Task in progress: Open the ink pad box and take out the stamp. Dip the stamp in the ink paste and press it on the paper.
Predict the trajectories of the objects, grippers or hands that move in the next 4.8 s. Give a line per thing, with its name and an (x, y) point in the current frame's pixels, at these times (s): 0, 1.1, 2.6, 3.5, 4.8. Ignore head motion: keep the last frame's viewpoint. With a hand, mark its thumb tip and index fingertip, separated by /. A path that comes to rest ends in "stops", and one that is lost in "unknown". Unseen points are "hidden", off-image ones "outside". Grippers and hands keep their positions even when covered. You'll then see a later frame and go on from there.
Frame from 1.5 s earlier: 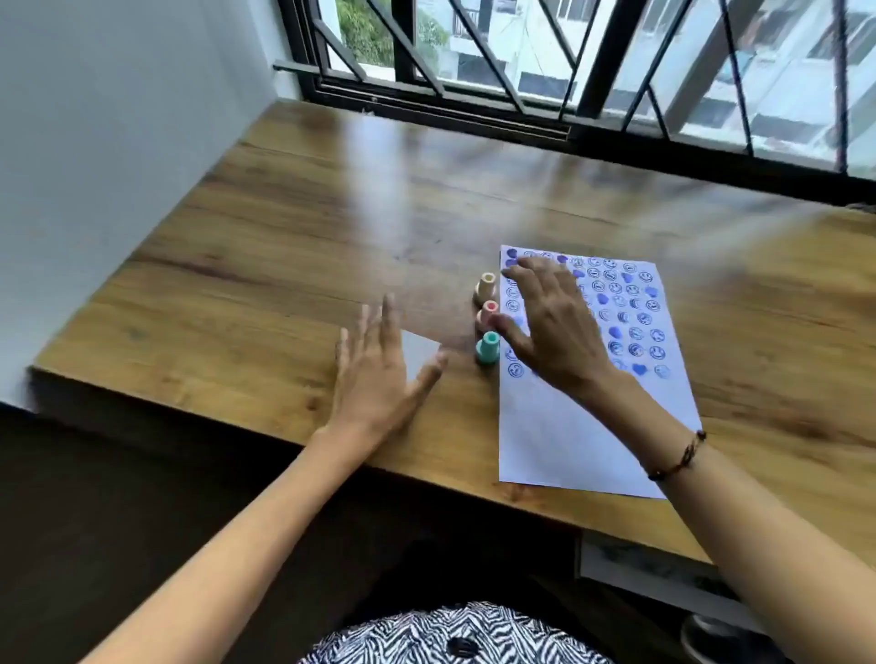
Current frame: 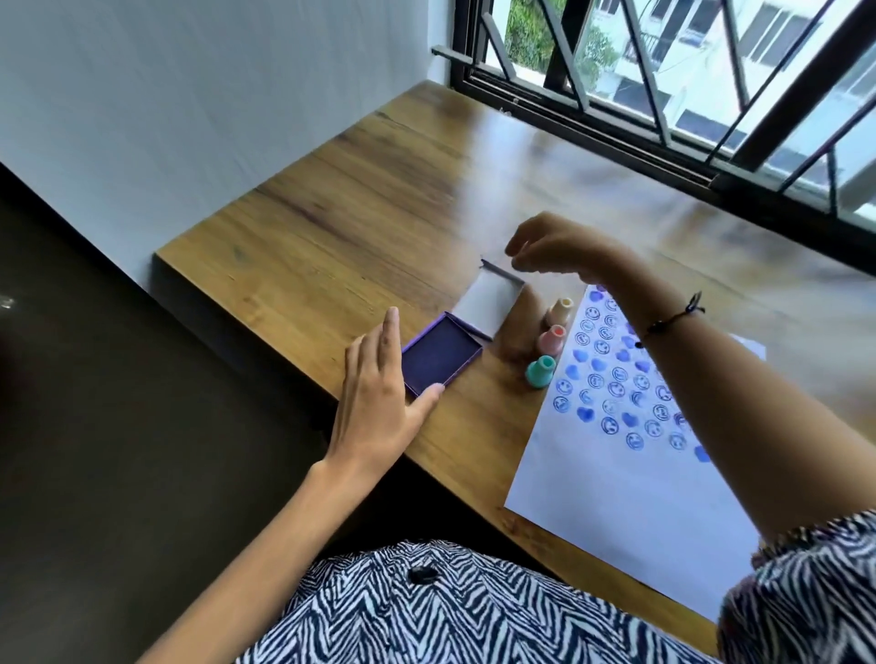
cream stamp: (558, 314) (420, 320) (436, 347) (427, 377) (676, 442)
cream stamp cap with sticker: hidden (405, 320) (381, 334) (378, 335) (636, 485)
left hand: (442, 384)/(388, 302) (409, 327)/(410, 313) (391, 337)/(385, 328) (390, 336)/(383, 330) (630, 492)/(631, 467)
right hand: (518, 267)/(509, 260) (421, 314)/(413, 313) (444, 343)/(431, 338) (427, 375)/(422, 364) (672, 445)/(672, 431)

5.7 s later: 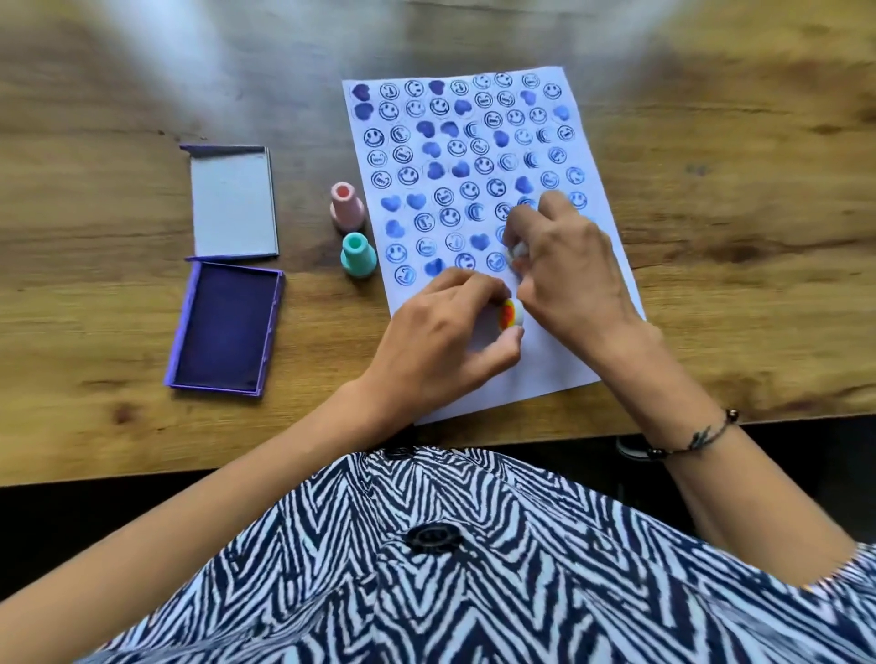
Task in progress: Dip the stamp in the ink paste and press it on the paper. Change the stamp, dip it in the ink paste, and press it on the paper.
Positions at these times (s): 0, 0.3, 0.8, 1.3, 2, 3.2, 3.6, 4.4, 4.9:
cream stamp: (517, 252) (520, 250) (618, 206) (531, 248) (356, 120) hidden (327, 137) stops
pink stamp: (346, 207) (346, 207) (346, 207) (346, 207) (346, 207) (191, 223) (225, 313) (212, 331) (362, 279)
cream stamp cap with sticker: (511, 315) (510, 316) (509, 314) (496, 250) hidden hidden hidden hidden hidden
pink stamp cap: hidden hidden hidden hidden hidden (157, 237) (98, 342) (121, 351) (126, 348)
left hand: (518, 317)/(500, 298) (519, 322)/(500, 297) (522, 323)/(503, 294) (497, 265)/(491, 233) (310, 158)/(289, 122) (180, 240)/(173, 224) (100, 341)/(103, 333) (125, 348)/(121, 342) (139, 349)/(139, 337)
right hand: (530, 245)/(514, 229) (522, 242)/(512, 228) (596, 203)/(597, 191) (513, 249)/(520, 237) (344, 114)/(332, 101) (171, 213)/(180, 221) (222, 293)/(214, 304) (214, 323)/(194, 334) (205, 352)/(199, 342)

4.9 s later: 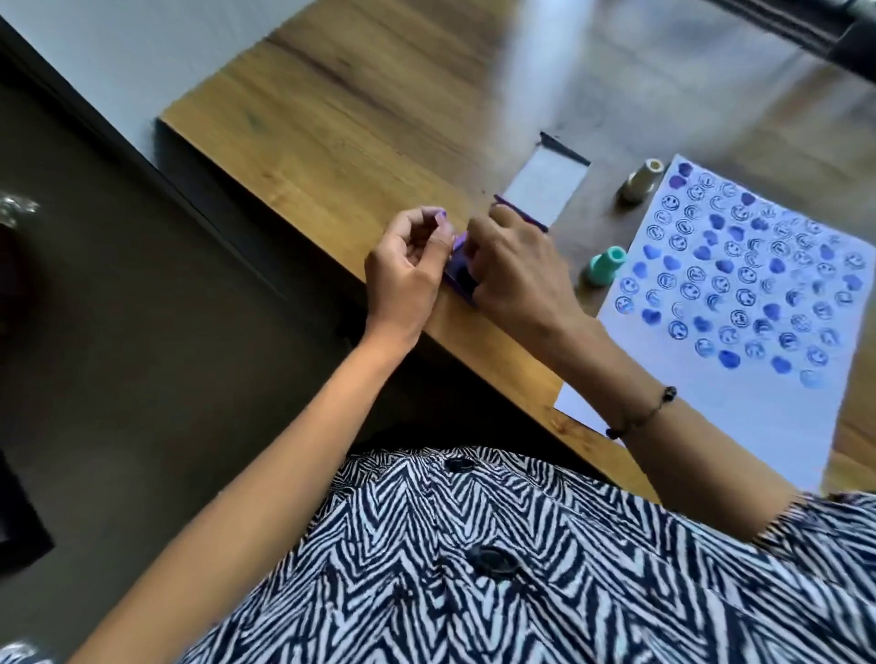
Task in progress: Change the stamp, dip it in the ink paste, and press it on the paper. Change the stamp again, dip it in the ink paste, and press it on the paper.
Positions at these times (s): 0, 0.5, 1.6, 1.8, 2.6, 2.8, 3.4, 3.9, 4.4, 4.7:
pink stamp: (600, 284) (748, 328) (754, 372) (754, 372) (858, 415) (834, 402) (769, 354) (646, 205) (635, 214) (635, 214)
teal stamp: (605, 266) (605, 266) (605, 266) (605, 266) (605, 266) (605, 266) (605, 266) (605, 266) (599, 262) (555, 266)
pink stamp cap: (441, 218) (685, 299) (731, 357) (729, 357) (742, 357) (761, 361) (740, 336) hidden hidden hidden
left hand: (450, 222)/(448, 218) (687, 316)/(695, 285) (740, 370)/(730, 350) (730, 368)/(728, 350) (740, 369)/(749, 344) (756, 379)/(768, 351) (736, 350)/(732, 338) (568, 229)/(589, 208) (550, 259)/(569, 243) (540, 265)/(549, 249)
right hand: (473, 253)/(474, 245) (723, 323)/(738, 313) (790, 366)/(782, 346) (790, 365)/(781, 345) (838, 399)/(852, 403) (813, 383)/(836, 389) (754, 338)/(759, 346) (657, 196)/(656, 187) (583, 264)/(596, 248) (560, 265)/(551, 265)

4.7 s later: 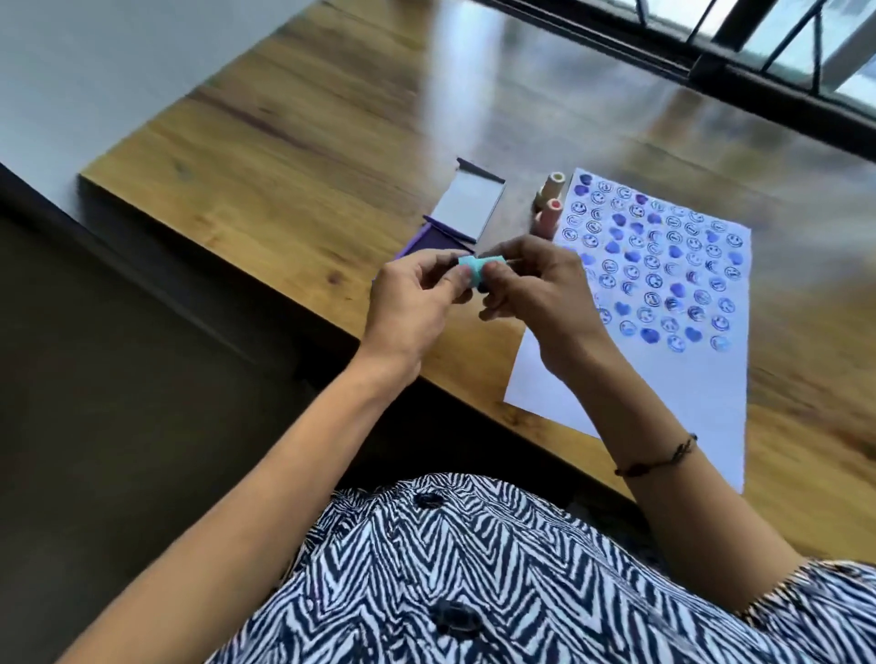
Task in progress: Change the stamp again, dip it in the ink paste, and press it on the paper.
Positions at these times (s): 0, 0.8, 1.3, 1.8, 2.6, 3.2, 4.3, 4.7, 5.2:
teal stamp: (482, 268) (431, 247) (415, 267) (426, 263) (720, 333) (706, 350) (787, 338) (785, 379) (704, 350)
teal stamp cap: (465, 268) (363, 253) (368, 254) (367, 258) (639, 335) (655, 370) (657, 371) (665, 359) (674, 338)
left hand: (467, 267)/(473, 253) (359, 250)/(363, 235) (366, 255)/(369, 239) (367, 261)/(370, 244) (638, 346)/(658, 321) (652, 375)/(670, 358) (657, 378)/(675, 357) (662, 368)/(682, 349) (668, 343)/(688, 335)
right hand: (485, 266)/(478, 267) (445, 232)/(427, 229) (429, 263)/(407, 256) (437, 273)/(418, 262) (712, 331)/(709, 312) (710, 345)/(713, 332) (774, 333)/(769, 319) (770, 373)/(782, 362) (696, 340)/(704, 336)

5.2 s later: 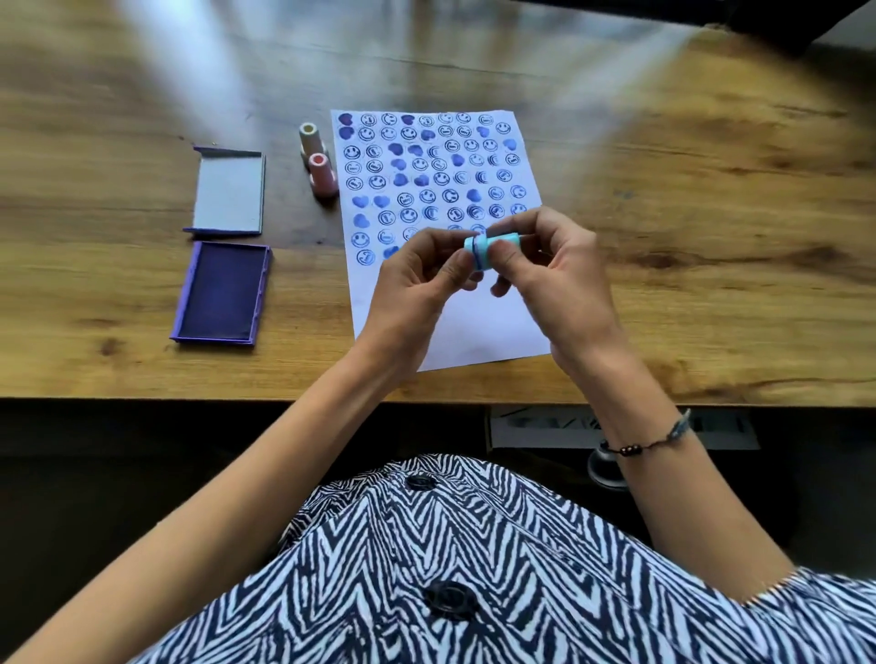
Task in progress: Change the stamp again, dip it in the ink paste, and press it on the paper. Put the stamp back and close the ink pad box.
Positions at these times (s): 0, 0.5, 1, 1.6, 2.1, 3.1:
purple ink pad box with grey lid: (224, 274) (224, 274) (256, 286) (202, 280) (197, 290) (215, 302)
teal stamp: (494, 248) (315, 205) (295, 219) (284, 229) stops
left hand: (468, 255)/(477, 241) (320, 215)/(314, 198) (267, 193)/(186, 154) (194, 163)/(112, 114) (126, 272)/(68, 228) (121, 274)/(106, 245)
right hand: (486, 242)/(490, 235) (319, 200)/(320, 200) (302, 219)/(296, 183) (182, 55)/(173, 138) (173, 277)/(182, 224) (227, 360)/(213, 283)

